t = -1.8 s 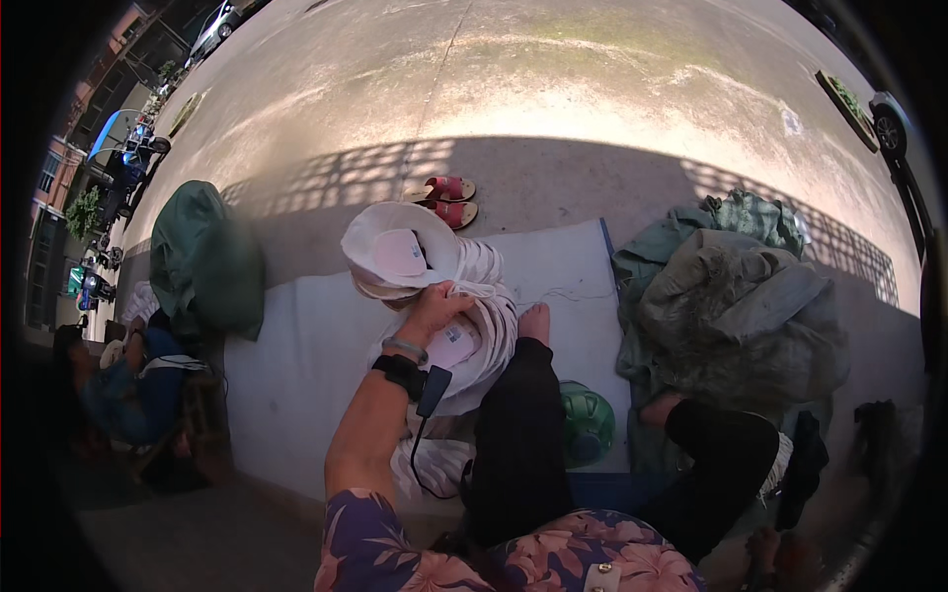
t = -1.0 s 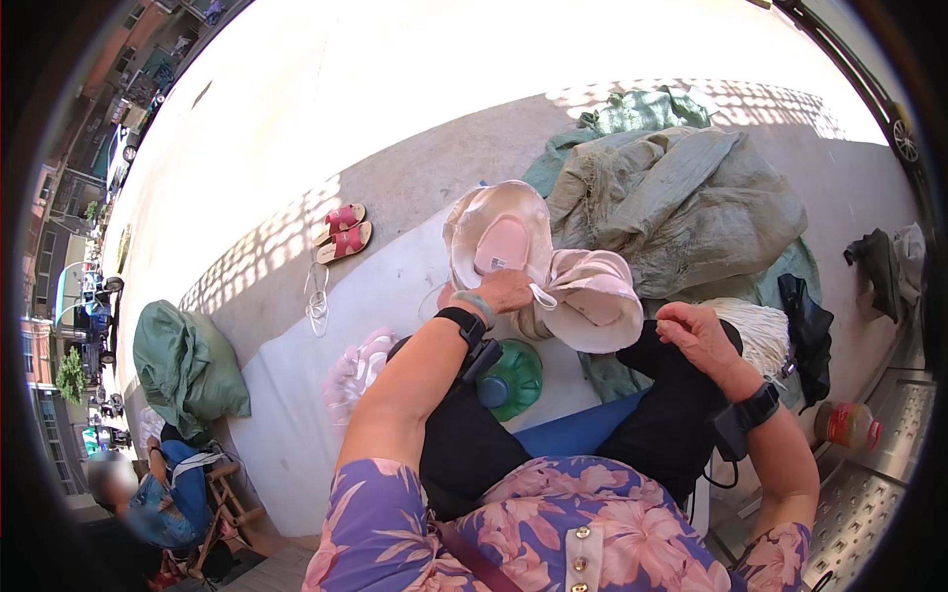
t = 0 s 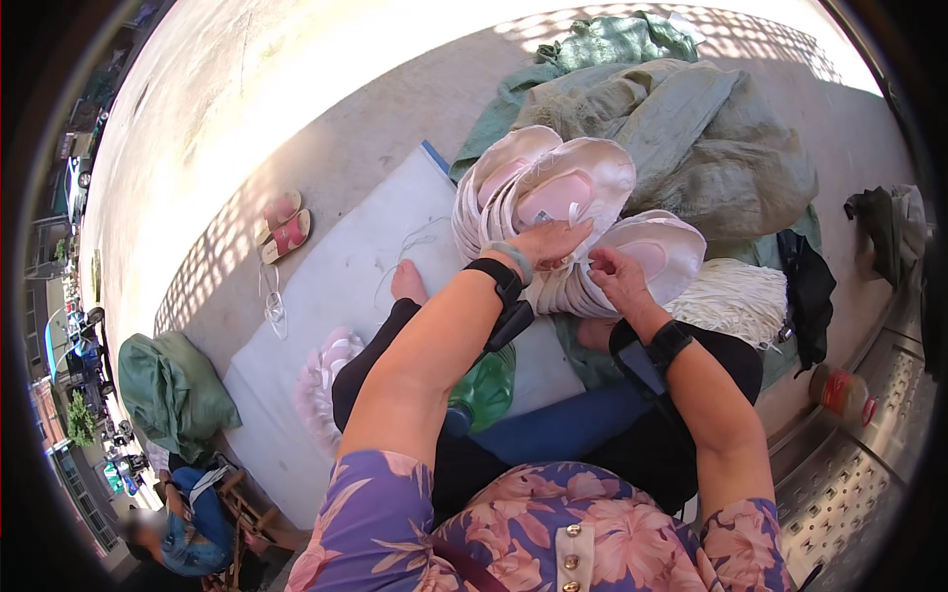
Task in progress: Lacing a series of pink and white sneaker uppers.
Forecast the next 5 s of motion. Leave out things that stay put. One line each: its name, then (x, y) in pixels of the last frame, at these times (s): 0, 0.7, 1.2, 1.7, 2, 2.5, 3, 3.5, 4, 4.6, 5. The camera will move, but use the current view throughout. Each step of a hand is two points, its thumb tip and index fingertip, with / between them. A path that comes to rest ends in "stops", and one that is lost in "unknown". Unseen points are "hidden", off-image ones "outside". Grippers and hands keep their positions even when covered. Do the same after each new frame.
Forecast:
bundle of pink and white sneaker uppers: (570, 229) (570, 230) (576, 234) (576, 236) (579, 234) (575, 232) (591, 227) (591, 225) (562, 224) (568, 227) (579, 224)
white tie string: (575, 244) (586, 244) (572, 272) (564, 288) (553, 296) (578, 284) (571, 264) (562, 272) (530, 253) (535, 265) (553, 247)
left hand: (594, 224)/(569, 255) (579, 233)/(565, 221) (536, 246)/(547, 239) (563, 268)/(559, 266) (556, 275)/(555, 274) (557, 269)/(541, 269) (568, 229)/(563, 232) (571, 257)/(569, 248) (504, 247)/(516, 235) (510, 244)/(524, 229) (526, 226)/(537, 207)
right hand: (591, 274)/(588, 255) (599, 245)/(594, 252) (585, 300)/(591, 315) (550, 324)/(556, 328) (535, 331)/(539, 330) (596, 305)/(591, 309) (587, 321)/(580, 323) (543, 327)/(535, 328) (519, 324)/(519, 328) (528, 342)/(525, 342) (576, 261)/(574, 264)

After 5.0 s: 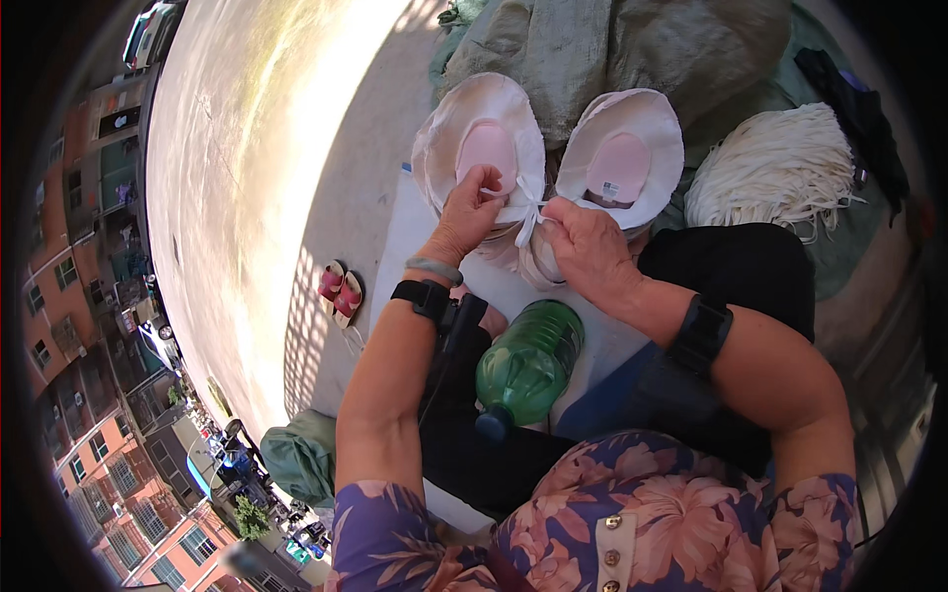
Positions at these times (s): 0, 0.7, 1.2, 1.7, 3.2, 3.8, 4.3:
bundle of pink and white sneaker uppers: (545, 178) (544, 172) (544, 175) (542, 176) (525, 196) (537, 223) (494, 146)
white tie string: (530, 216) (567, 207) (563, 187) (564, 190) (545, 251) (560, 291) hidden
left hand: (503, 205)/(504, 180) (575, 228)/(567, 233) (532, 225)/(525, 219) (536, 213)/(538, 211) (567, 363)/(555, 371) (550, 514)/(544, 505) (628, 246)/(630, 219)
right hand: (546, 226)/(550, 228) (611, 194)/(608, 196) (622, 182)/(621, 182) (604, 187)/(601, 184) (568, 186)/(572, 197) (575, 200)/(577, 209) (556, 176)/(559, 175)

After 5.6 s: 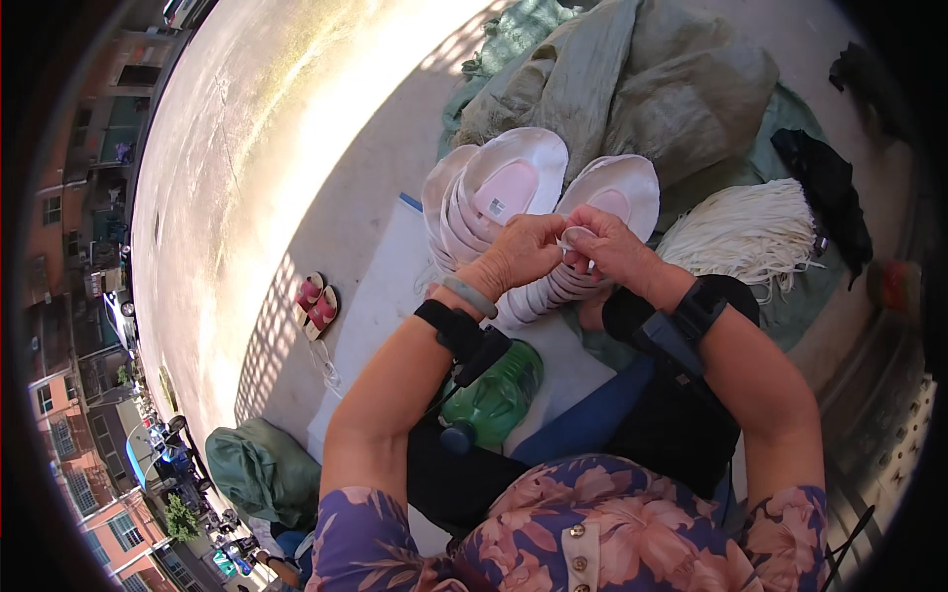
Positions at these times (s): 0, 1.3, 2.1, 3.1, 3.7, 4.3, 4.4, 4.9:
bundle of pink and white sneaker uppers: (536, 215) (540, 219) (554, 229) (561, 232) (573, 232) (577, 233) (575, 231) (571, 238)
white tie string: (566, 240) (522, 230) (593, 159) (589, 166) (619, 150) (621, 162) stops
left hand: (561, 243)/(567, 239) (500, 195)/(496, 215) (597, 169)/(575, 181) (593, 173)/(594, 182) (618, 163)/(618, 168) (632, 168)/(629, 177) (616, 170)/(613, 175) (609, 198)/(602, 208)
right hand: (566, 228)/(565, 234) (541, 244)/(543, 254) (590, 173)/(581, 173) (610, 161)/(598, 163) (621, 155)/(606, 163) (638, 161)/(626, 155) (639, 156)/(635, 143) (611, 160)/(621, 128)

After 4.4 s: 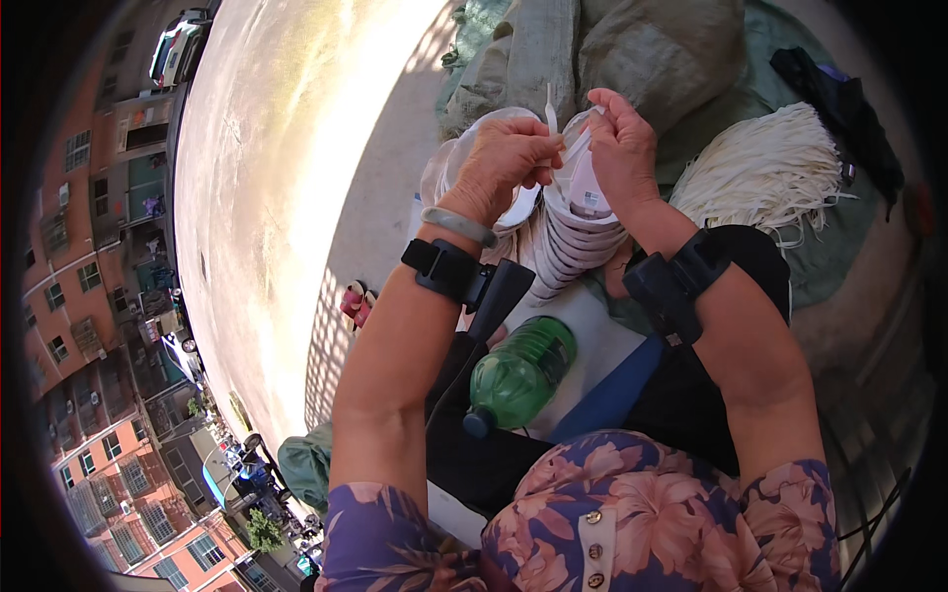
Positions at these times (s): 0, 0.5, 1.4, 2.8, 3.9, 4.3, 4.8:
bundle of pink and white sneaker uppers: (541, 210) (534, 219) (530, 212) (531, 214) (522, 212) (522, 211) (498, 229)
white tie string: (563, 130) (561, 136) (540, 151) (516, 178) (508, 233) (501, 230) (475, 241)
left hand: (563, 140)/(562, 146) (563, 169)/(560, 181) (542, 162)/(529, 134) (510, 175)/(515, 181) (494, 220)/(497, 214) (490, 246)/(491, 217) (460, 262)/(461, 259)
right hand: (594, 116)/(587, 104) (558, 130)/(559, 95) (546, 148)/(548, 149) (527, 169)/(523, 173) (513, 197)/(517, 208) (512, 204)/(526, 201) (470, 202)/(485, 201)

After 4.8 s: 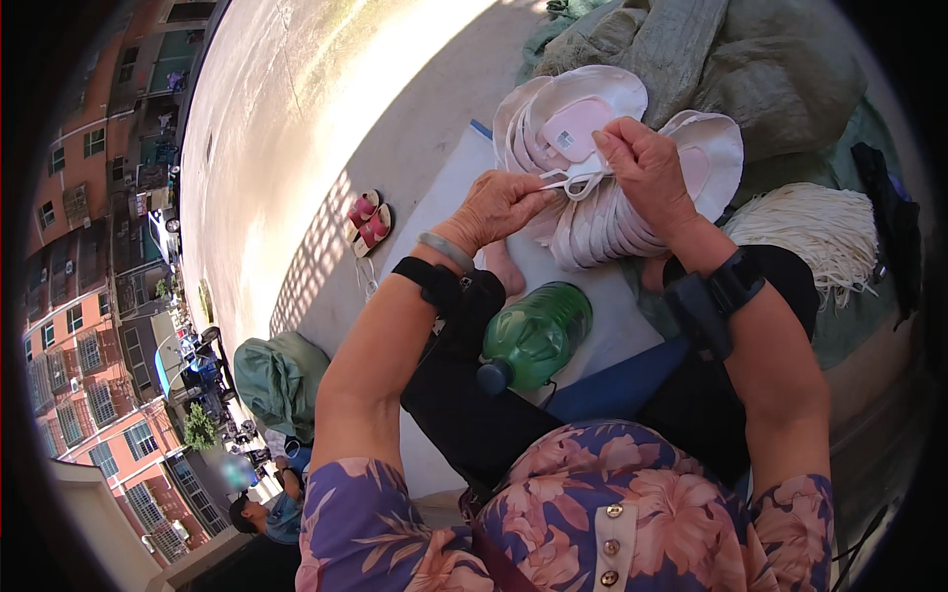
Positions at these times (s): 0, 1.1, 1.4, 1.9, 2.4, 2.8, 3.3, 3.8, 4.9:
bundle of pink and white sneaker uppers: (607, 178) (353, 410) (340, 430) (361, 407) (375, 401) (356, 435) (373, 355) (408, 367) (418, 418)
white tie string: (578, 179) (287, 391) (303, 416) (330, 383) (312, 378) (368, 412) (393, 356) (443, 358) (428, 401)
left hand: (548, 194)/(546, 192) (297, 416)/(302, 414) (306, 428)/(305, 431) (326, 408)/(319, 423) (305, 395)/(306, 403) (357, 436)/(356, 443) (414, 432)/(397, 428) (474, 420)/(476, 426) (443, 435)/(440, 431)
right hand: (598, 138)/(609, 145) (256, 361)/(262, 310) (308, 408)/(314, 381) (348, 375)/(372, 356) (330, 378)/(351, 362) (373, 396)/(379, 389) (419, 418)/(421, 404) (444, 429)/(465, 414) (438, 402)/(452, 401)

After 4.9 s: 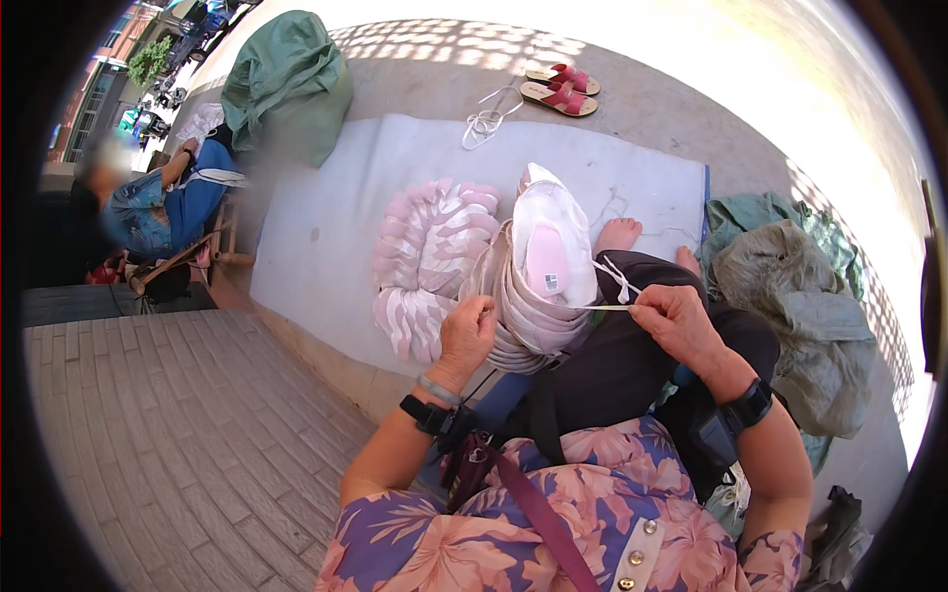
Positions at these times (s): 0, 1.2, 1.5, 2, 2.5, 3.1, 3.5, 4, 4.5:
bundle of pink and white sneaker uppers: (526, 281) (537, 272) (547, 270) (532, 274) (576, 255) (584, 266) (602, 267) (586, 248) (586, 248)
white tie string: (610, 293) (610, 296) (613, 287) (617, 273) (638, 279) (627, 271) hidden hidden hidden
pink and white sneaker upper: (552, 244) (568, 242) (584, 228) (541, 238) (587, 219) (582, 227) (600, 210) (690, 241) (662, 239)
left hand: (493, 313)/(491, 306) (522, 265)/(516, 259) (526, 240)/(520, 234) (493, 270)/(470, 254) (538, 233)/(534, 225) (527, 224)/(513, 229) (542, 211)/(530, 226) (677, 263)/(657, 259) (608, 242)/(608, 266)
right hand: (635, 309)/(644, 322) (616, 327)/(621, 331) (622, 306)/(626, 311) (653, 275)/(656, 280) (668, 300)/(669, 305) (633, 291)/(637, 287) (602, 311)/(615, 273) (607, 301)/(617, 280) (644, 302)/(635, 256)

